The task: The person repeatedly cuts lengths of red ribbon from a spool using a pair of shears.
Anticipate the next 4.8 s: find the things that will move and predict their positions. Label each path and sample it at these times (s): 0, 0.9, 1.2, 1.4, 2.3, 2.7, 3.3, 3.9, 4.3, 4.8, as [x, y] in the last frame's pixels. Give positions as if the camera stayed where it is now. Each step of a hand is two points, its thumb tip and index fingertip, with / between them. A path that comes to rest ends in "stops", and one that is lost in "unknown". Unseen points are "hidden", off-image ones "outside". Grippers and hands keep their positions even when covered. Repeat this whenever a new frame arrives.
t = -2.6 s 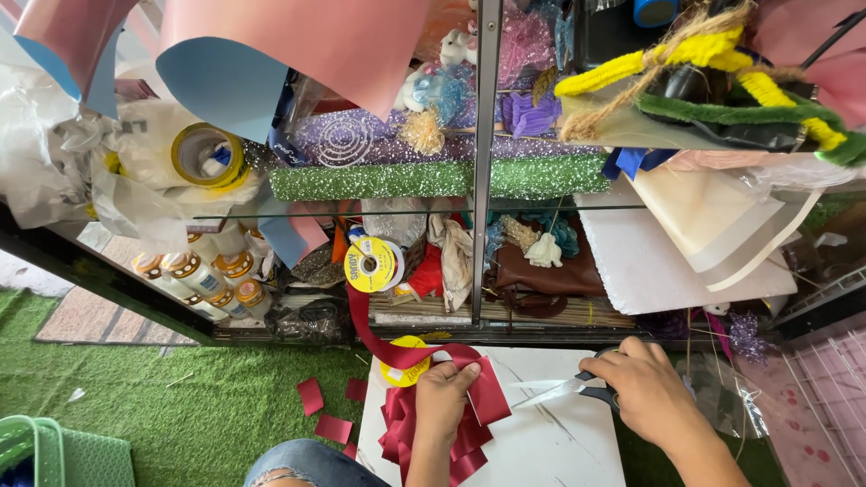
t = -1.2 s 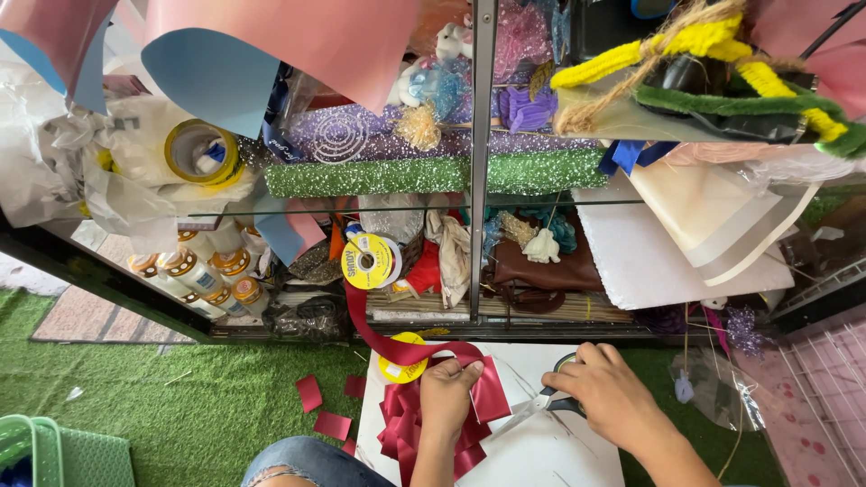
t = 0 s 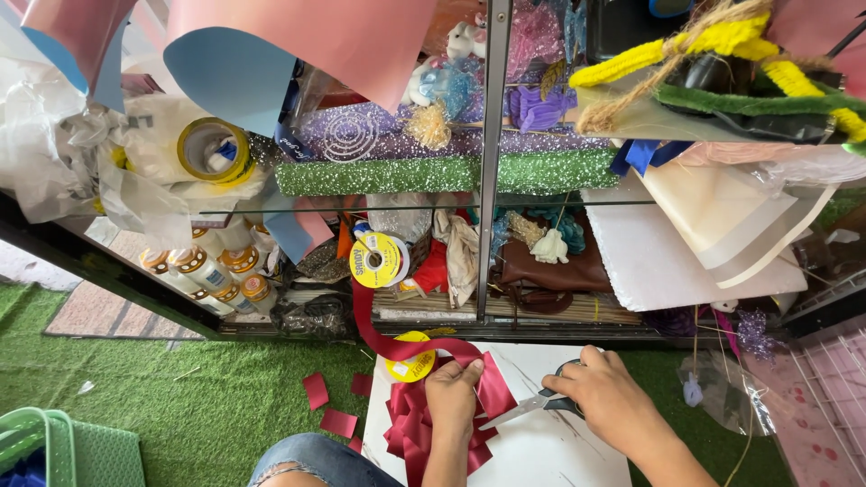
black-handled scissors: [540, 400] [537, 403] [559, 387] [540, 361] [579, 382] [554, 352] [546, 350] [544, 372] [553, 352] [549, 353]
long red satin ribbon: [417, 348] [420, 350] [423, 345] [439, 352] [479, 348] [474, 349] [463, 329] [451, 328] [457, 333] [462, 339]
small printed card: hidden hidden hidden [525, 373] [600, 429] [543, 391] [526, 388] [519, 384] hidden hidden
left hand: [481, 361]/[485, 367] [478, 362]/[483, 367] [488, 364]/[487, 377] [508, 375]/[510, 377] [475, 396]/[465, 390] [486, 361]/[490, 391] [518, 377]/[519, 375] [513, 380]/[518, 377] [510, 385]/[524, 377] [530, 389]/[530, 387]
right hand: [593, 386]/[545, 378] [581, 386]/[542, 386] [577, 408]/[555, 386] [531, 385]/[528, 363] [614, 409]/[603, 389] [545, 381]/[545, 355] [531, 374]/[537, 352] [530, 387]/[530, 372] [535, 380]/[542, 356] [539, 386]/[542, 363]

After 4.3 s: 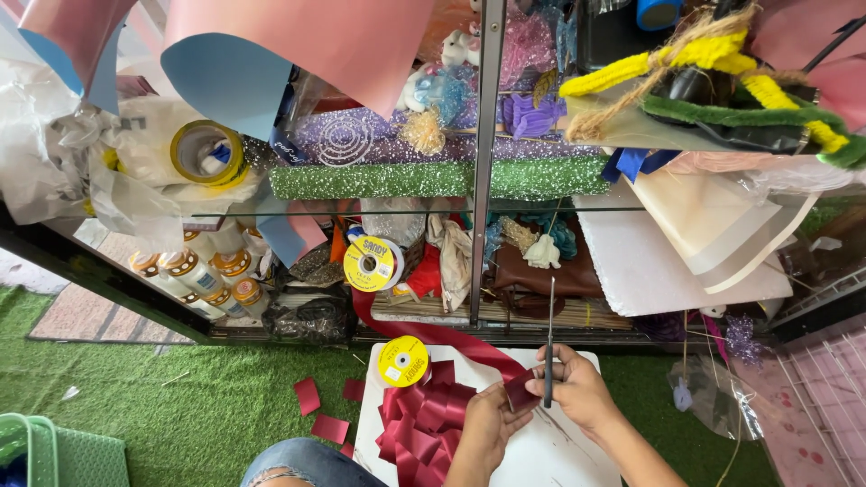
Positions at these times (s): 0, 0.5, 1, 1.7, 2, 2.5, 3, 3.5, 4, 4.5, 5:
black-handled scissors: [548, 357] [544, 359] [543, 358] [522, 373] [521, 373] [524, 369] [555, 363] [547, 358] [572, 404] [547, 420] [548, 420]
left hand: [506, 390]/[520, 383] [526, 395]/[525, 393] [505, 386]/[503, 388] [496, 378]/[496, 383] [498, 378]/[495, 377] [496, 378]/[494, 383] [501, 376]/[496, 369] [485, 367]/[482, 376] [488, 374]/[487, 381] [496, 380]/[502, 378] [495, 380]/[492, 385]
right hand: [530, 385]/[538, 362] [535, 392]/[538, 368] [530, 387]/[535, 366] [523, 413]/[527, 372] [522, 413]/[528, 371] [521, 409]/[527, 370] [529, 384]/[543, 366] [528, 392]/[541, 357] [637, 407]/[583, 382] [602, 403]/[549, 398] [605, 406]/[550, 402]

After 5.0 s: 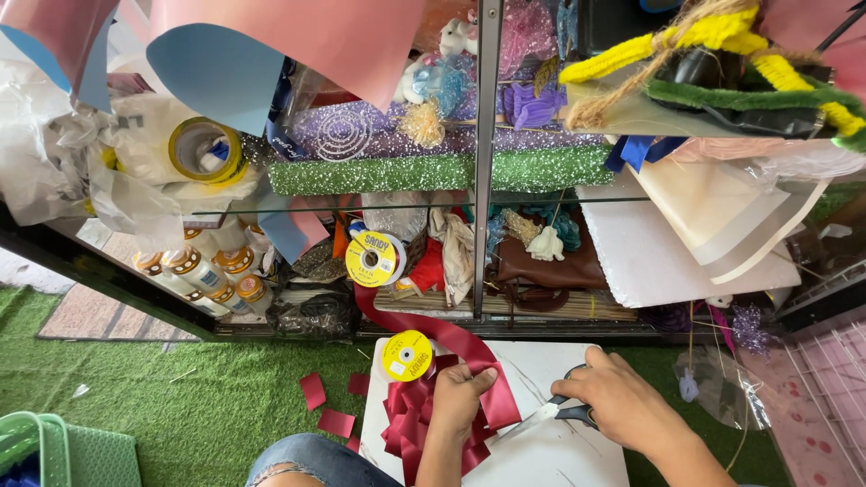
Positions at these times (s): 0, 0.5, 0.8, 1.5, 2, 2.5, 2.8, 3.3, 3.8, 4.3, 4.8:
black-handled scissors: [549, 410] [543, 412] [545, 410] [544, 412] [558, 409] [533, 362] [570, 377] [549, 360] [549, 357] [556, 362] [549, 354]
long red satin ribbon: [447, 333] [445, 332] [446, 332] [447, 332] [445, 332] [454, 337] [475, 350] [467, 342] [454, 336] [448, 332] [460, 341]
small printed card: hidden hidden hidden hidden hidden [530, 403] [593, 422] [535, 392] [523, 387] [511, 379] hidden
left hand: [497, 371]/[493, 376] [494, 371]/[496, 369] [493, 369]/[496, 368] [492, 368]/[495, 368] [486, 365]/[486, 370] [502, 384]/[492, 367] [453, 407]/[454, 392] [534, 383]/[538, 384] [522, 383]/[521, 373] [511, 376]/[506, 374] [512, 393]/[533, 387]
right hand: [607, 396]/[552, 392] [572, 429]/[549, 394] [580, 417]/[554, 400] [576, 420]/[551, 404] [583, 424]/[561, 411] [521, 392]/[525, 366] [606, 396]/[584, 386] [534, 380]/[536, 362] [533, 371]/[538, 367] [543, 387]/[539, 358] [536, 384]/[539, 362]

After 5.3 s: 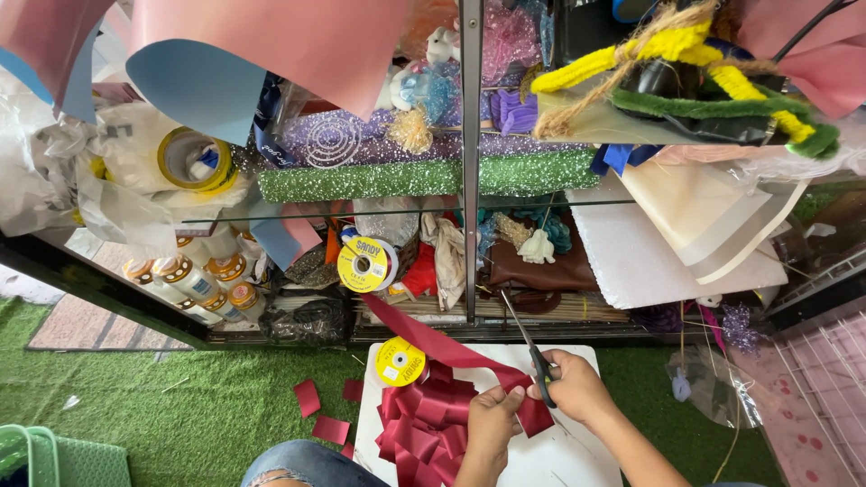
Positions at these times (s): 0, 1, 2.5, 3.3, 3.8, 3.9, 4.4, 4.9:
black-handled scissors: [536, 357] [515, 374] [553, 398] [534, 400] [530, 400] [528, 399] [523, 403] [523, 419]
long red satin ribbon: [449, 350] [429, 364] [424, 348] [430, 342] [427, 346] stops
left hand: [520, 388]/[500, 408] [490, 372]/[488, 380] [480, 367]/[467, 388] [473, 367]/[476, 369] [473, 366]/[477, 370] [471, 366]/[474, 362] stops
right hand: [535, 393]/[531, 367] [496, 410]/[521, 374] [610, 395]/[559, 378] [588, 388]/[538, 380] [579, 388]/[533, 379] [581, 391]/[533, 380] [569, 388]/[527, 381] [558, 400]/[520, 401]

